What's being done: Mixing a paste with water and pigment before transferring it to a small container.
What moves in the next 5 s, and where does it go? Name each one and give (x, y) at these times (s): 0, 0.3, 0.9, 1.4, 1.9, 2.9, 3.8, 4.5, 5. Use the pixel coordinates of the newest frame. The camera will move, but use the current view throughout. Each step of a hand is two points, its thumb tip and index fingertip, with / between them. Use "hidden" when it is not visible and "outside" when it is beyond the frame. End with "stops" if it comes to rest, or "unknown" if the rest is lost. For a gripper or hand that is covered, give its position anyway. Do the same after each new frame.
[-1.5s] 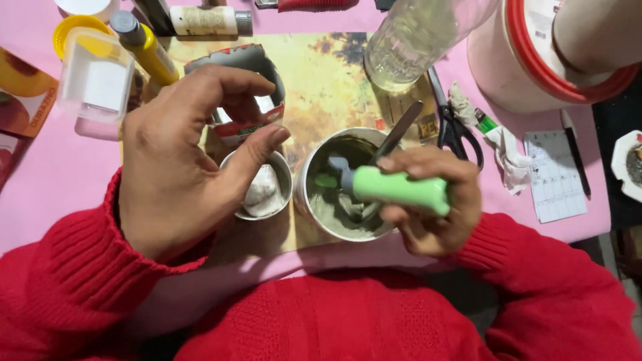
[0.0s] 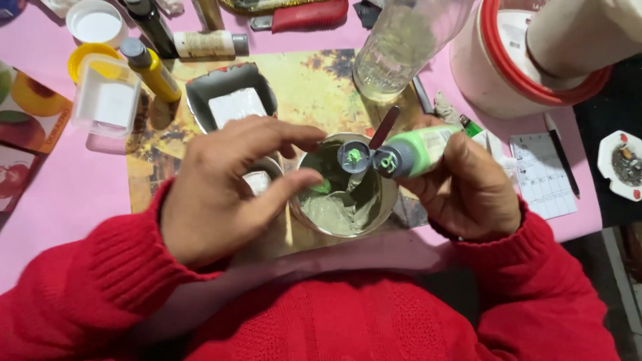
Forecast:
green paint bottle: (419, 150) (425, 186) (426, 211) (422, 94) (338, 73) (308, 62) stops
metal spoon: (375, 143) (375, 143) (375, 143) (375, 143) (375, 143) (349, 182) (352, 155) (318, 166) (321, 170)
left hand: (310, 172)/(315, 137) (361, 234)/(363, 158) (400, 266)/(395, 164) (231, 87)/(216, 126) (244, 93)/(245, 134) (344, 248)/(310, 120) (343, 240)/(311, 124) stops
right hand: (463, 137)/(413, 129) (464, 190)/(424, 158) (459, 241)/(406, 196) (444, 88)/(416, 85) (331, 87)/(339, 56) (374, 195)/(376, 183) (381, 181)/(371, 176) (356, 198)/(351, 185) (355, 200)/(350, 189)

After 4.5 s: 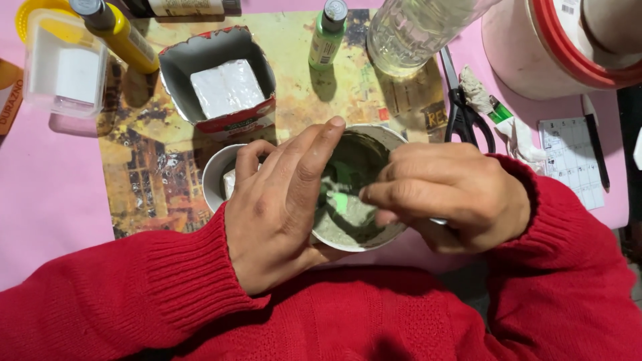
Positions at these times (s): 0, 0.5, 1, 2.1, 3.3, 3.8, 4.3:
metal spoon: (351, 191) (354, 193) (355, 195) (376, 215) (376, 163) (380, 169) (379, 178)
right hand: (380, 207)/(376, 192) (379, 209)/(373, 196) (384, 209)/(371, 201) (410, 230)/(386, 213) (393, 179)/(385, 177) (404, 195)/(387, 186) (408, 193)/(391, 187)

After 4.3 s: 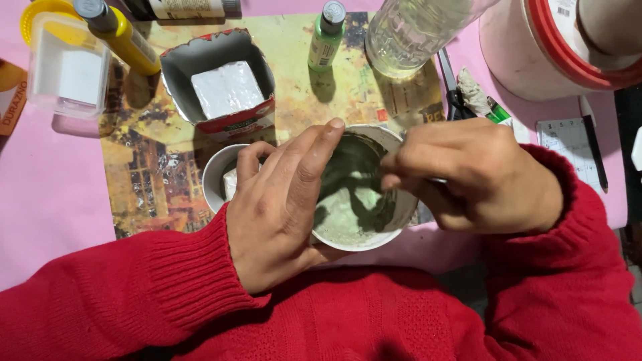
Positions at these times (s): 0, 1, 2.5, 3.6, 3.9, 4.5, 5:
metal spoon: (375, 176) (381, 156) (362, 197) (393, 208) (379, 167) (378, 179) (388, 217)
left hand: (361, 250)/(332, 122) (361, 254)/(329, 123) (351, 261)/(327, 112) (343, 268)/(329, 112) stops
right hand: (405, 193)/(388, 186) (396, 152)/(396, 152) (417, 226)/(384, 210) (404, 213)/(398, 203) (399, 160)/(394, 159) (394, 154)/(387, 164) (402, 224)/(401, 213)

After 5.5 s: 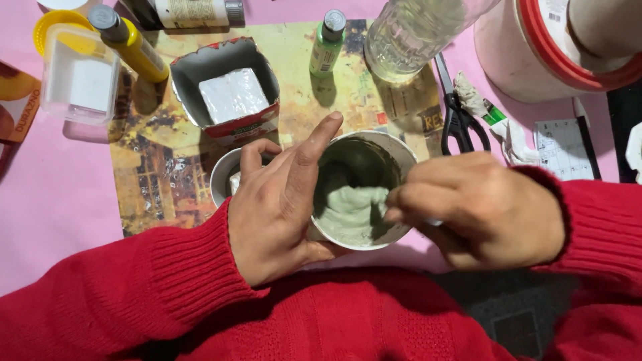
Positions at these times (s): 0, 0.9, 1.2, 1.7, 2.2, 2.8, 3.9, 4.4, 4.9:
metal spoon: (385, 209) (380, 195) (379, 176) (388, 205) (368, 225) (374, 178) (405, 171) (396, 157) (386, 169)
left hand: (338, 267)/(329, 118) (340, 266)/(331, 117) (341, 266)/(333, 118) (346, 262)/(330, 117) (343, 265)/(330, 120) (352, 260)/(330, 119) outside/(106, 211) unknown
right hand: (396, 219)/(392, 206) (397, 207)/(388, 194) (390, 188)/(388, 180) (418, 217)/(396, 207) (409, 224)/(378, 214) (407, 205)/(391, 183) (408, 164)/(410, 152) (407, 169)/(411, 158) (411, 179)/(408, 168)

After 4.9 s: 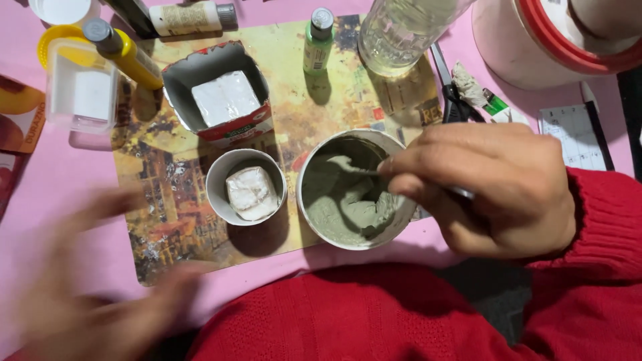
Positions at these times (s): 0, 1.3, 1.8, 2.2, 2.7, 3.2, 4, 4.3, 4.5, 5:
large white mixing cup of paste: (355, 190) (356, 197) stops
metal spoon: (369, 172) (348, 186) (359, 224) (385, 216) (353, 207) (358, 223) (353, 220) (371, 183) (380, 217) (377, 193)
right hand: (396, 182)/(392, 171) (363, 187)/(362, 173) (377, 242)/(357, 225) (423, 233)/(393, 217) (379, 222)/(360, 194) (365, 242)/(356, 222) (358, 236)/(353, 215) (401, 212)/(383, 189) (399, 231)/(385, 215) (408, 217)/(384, 196)

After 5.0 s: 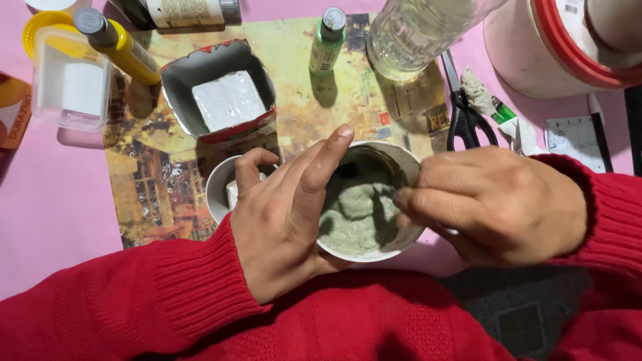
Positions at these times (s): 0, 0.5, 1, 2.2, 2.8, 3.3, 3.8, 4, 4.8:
large white mixing cup of paste: (367, 201) (355, 196) (354, 197) (364, 192) (361, 191) (357, 195) (362, 196) stops
metal spoon: (391, 195) (384, 188) (403, 195) (417, 199) (421, 221) (412, 224) (404, 227) (432, 184) (449, 212)
left hand: (363, 265)/(339, 129) (358, 239)/(364, 167) (359, 224)/(381, 202) (370, 233)/(385, 197) (390, 245)/(402, 193) (388, 241)/(402, 204) (381, 235)/(402, 203) (380, 229)/(393, 196) (380, 232)/(400, 203)
right hand: (421, 219)/(399, 197) (403, 223)/(394, 194) (431, 190)/(422, 185) (475, 260)/(434, 212) (473, 253)/(457, 218) (446, 193)/(480, 195) (409, 219)/(417, 234) (454, 209)/(463, 219) (482, 254)/(502, 244)

